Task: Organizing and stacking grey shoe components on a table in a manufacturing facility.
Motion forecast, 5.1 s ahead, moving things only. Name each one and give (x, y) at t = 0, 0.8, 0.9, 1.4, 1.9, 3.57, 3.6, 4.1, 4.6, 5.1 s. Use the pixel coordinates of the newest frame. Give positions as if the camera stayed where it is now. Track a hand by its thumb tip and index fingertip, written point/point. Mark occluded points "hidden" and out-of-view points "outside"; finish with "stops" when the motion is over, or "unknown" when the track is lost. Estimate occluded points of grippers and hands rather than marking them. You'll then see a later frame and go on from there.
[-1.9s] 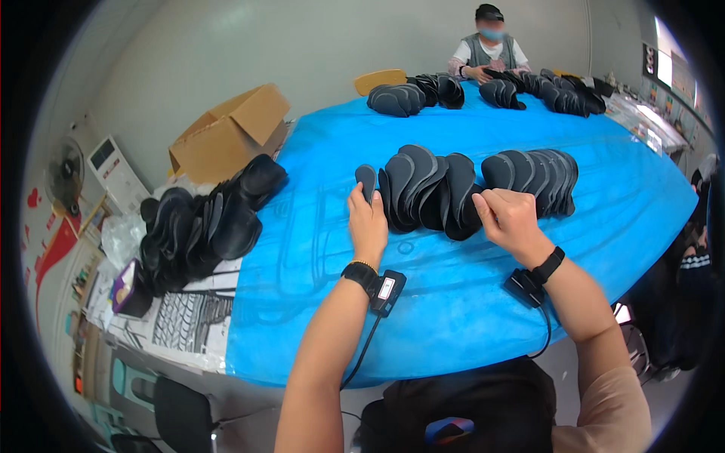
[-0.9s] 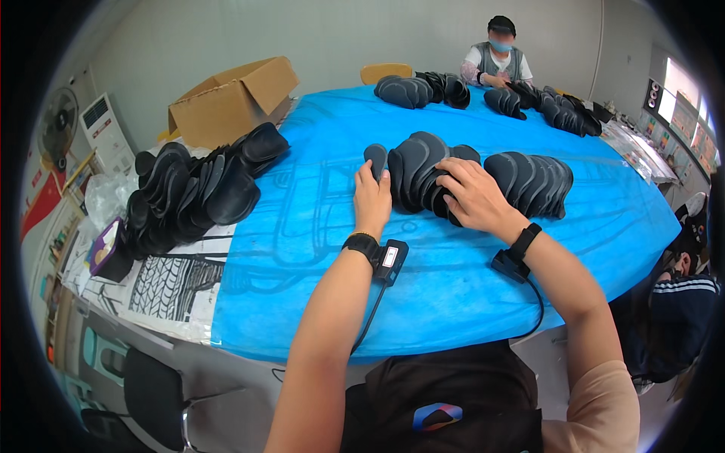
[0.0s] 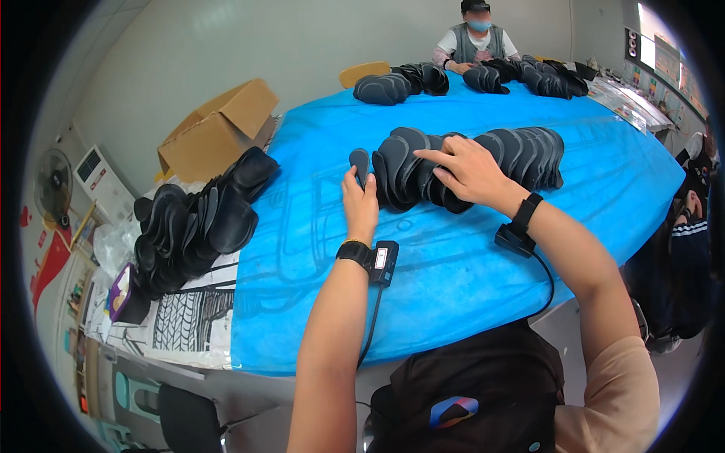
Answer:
long nested stack of grey shoe pieces: (415, 170) (414, 169) (414, 169) (413, 170) (411, 171) (422, 169) (422, 168) (426, 165) stops
left hand: (369, 173)/(356, 167) (403, 175)/(371, 159) (403, 174)/(374, 158) (386, 171)/(377, 156) (388, 170)/(378, 156) (406, 170)/(402, 163) (405, 169)/(401, 163) (420, 169)/(414, 173) (423, 172)/(414, 169) (413, 173)/(402, 165)

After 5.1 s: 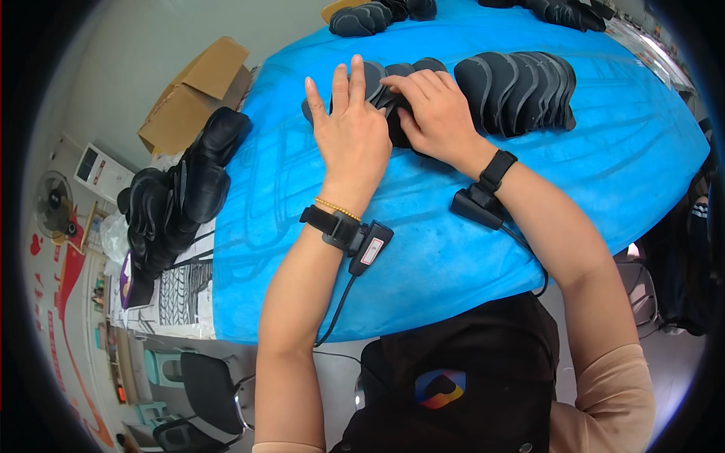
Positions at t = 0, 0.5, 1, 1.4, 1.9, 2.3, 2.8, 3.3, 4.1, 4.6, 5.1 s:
long nested stack of grey shoe pieces: (397, 102) (407, 109) (407, 112) (400, 112) (391, 111) (385, 104) (372, 106) (373, 101) (400, 95) (405, 104) (405, 104)
left hand: (377, 112)/(362, 105) (369, 108)/(368, 113) (372, 108)/(368, 119) (373, 112)/(366, 119) (374, 117)/(369, 116) (391, 131)/(386, 121) (362, 122)/(338, 115) (362, 121)/(341, 106) (349, 118)/(341, 99) (197, 202)/(157, 216) (168, 216)/(127, 188)
right hand: (405, 110)/(388, 83) (449, 82)/(437, 39) (443, 77)/(427, 46) (432, 94)/(412, 80) (419, 116)/(400, 109) (405, 123)/(389, 103) (411, 123)/(389, 106) (404, 127)/(372, 103) (369, 182)/(348, 170) (321, 255)/(331, 257) (321, 253)/(327, 255)

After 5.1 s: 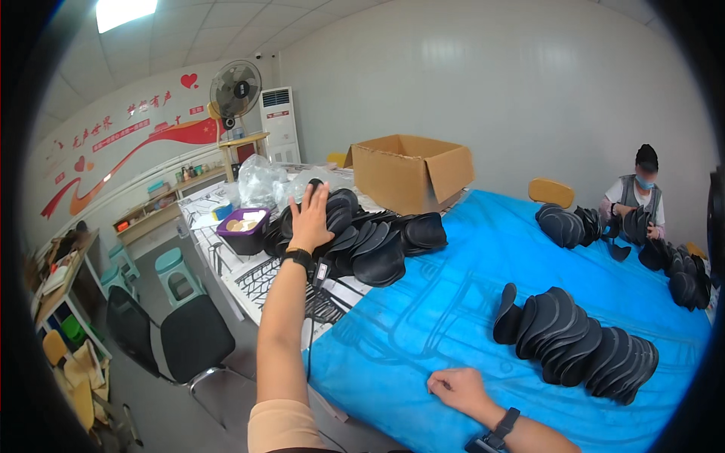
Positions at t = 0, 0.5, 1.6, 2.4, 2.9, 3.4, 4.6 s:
small bundle of grey shoe pieces: (334, 210) (332, 208) (329, 211) (328, 203) (365, 212) (420, 225) (460, 321)
left hand: (332, 236)/(327, 184) (327, 235)/(343, 200) (301, 195)/(290, 192) (316, 198)/(306, 198) (347, 221)/(342, 202) (392, 237)/(376, 226) (437, 295)/(440, 305)
right hand: (429, 382)/(429, 386) (428, 381)/(432, 385) (424, 378)/(428, 383) (422, 377)/(419, 381) (423, 372)/(424, 379) (430, 355)/(425, 348) (468, 299)/(466, 303)

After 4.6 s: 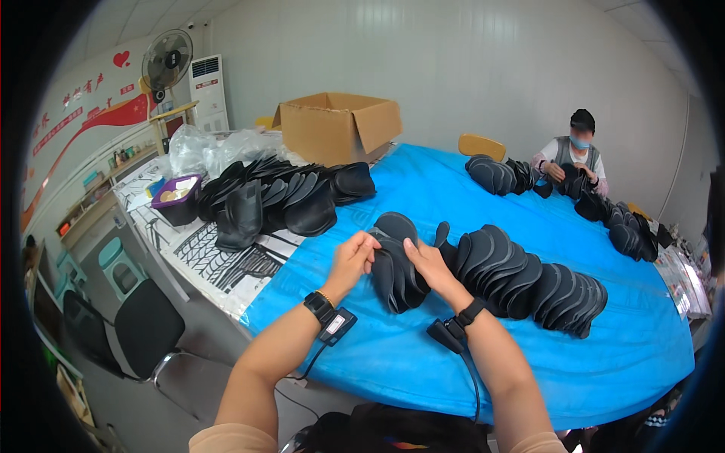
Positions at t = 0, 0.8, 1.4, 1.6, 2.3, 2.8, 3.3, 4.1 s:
left hand: (371, 238)/(376, 248) (372, 242)/(371, 244) (373, 243)/(370, 238) (370, 238)/(365, 229) (382, 256)/(371, 246) (383, 255)/(370, 250) (377, 251)/(367, 248) (377, 251)/(370, 254)
right hand: (403, 240)/(402, 246) (443, 225)/(421, 227) (405, 245)/(409, 253) (407, 243)/(408, 249) (416, 240)/(417, 238) (406, 261)/(415, 249) (419, 244)/(426, 258) (405, 258)/(419, 240)

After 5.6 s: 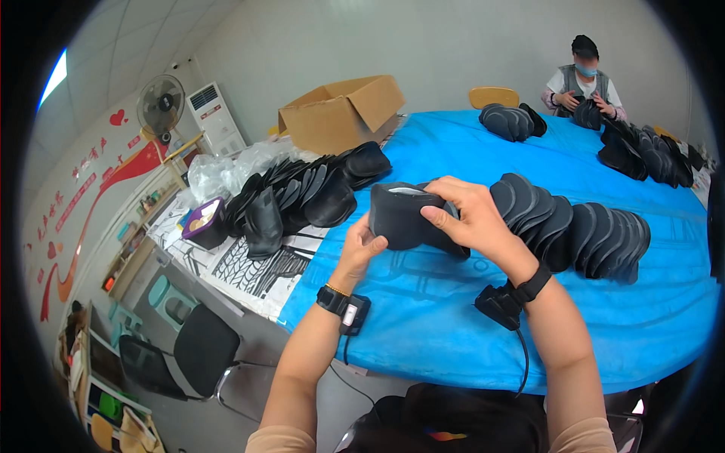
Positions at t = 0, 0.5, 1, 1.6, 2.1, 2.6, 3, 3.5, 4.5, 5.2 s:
single curved grey shoe piece: (408, 217) (404, 247) (404, 245) (406, 250) (401, 252) (404, 266) (406, 262) (408, 259) (399, 270) (414, 242)
left hand: (384, 237)/(387, 205) (401, 241)/(393, 235) (400, 223)/(393, 225) (397, 226)/(393, 224) (380, 226)/(400, 215) (401, 238)/(395, 248) (400, 235)/(391, 241) (401, 231)/(387, 245) (372, 212)/(388, 230) (413, 243)/(388, 218)
right hand: (420, 213)/(422, 198) (414, 243)/(413, 230) (413, 222)/(413, 218) (419, 220)/(415, 216) (421, 229)/(413, 218) (410, 247)/(407, 241) (411, 240)/(412, 238) (418, 235)/(418, 231) (409, 223)/(413, 246) (434, 276)/(442, 276)

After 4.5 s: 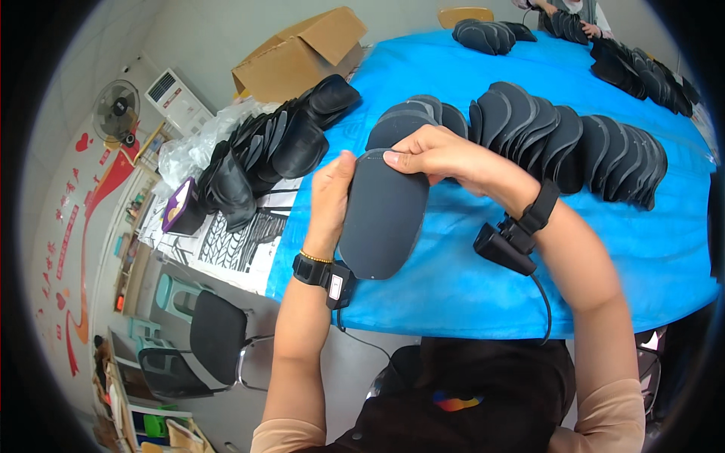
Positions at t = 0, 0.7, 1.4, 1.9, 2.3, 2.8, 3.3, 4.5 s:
single curved grey shoe piece: (383, 213) (398, 176) (395, 147) (396, 129) (396, 135) (406, 132) (408, 133) (411, 138)
left hand: (338, 151)/(363, 167) (396, 178)/(365, 154) (423, 173)/(374, 135) (401, 135)/(387, 114) (404, 138)/(376, 121) (443, 157)/(443, 127) (436, 151)/(430, 118) (414, 136)/(405, 120)
right hand: (383, 155)/(395, 182) (428, 212)/(438, 210) (400, 234)/(401, 207) (408, 227)/(404, 215) (438, 185)/(434, 170) (440, 202)/(434, 190) (441, 205)/(434, 191) (443, 209)/(435, 191)

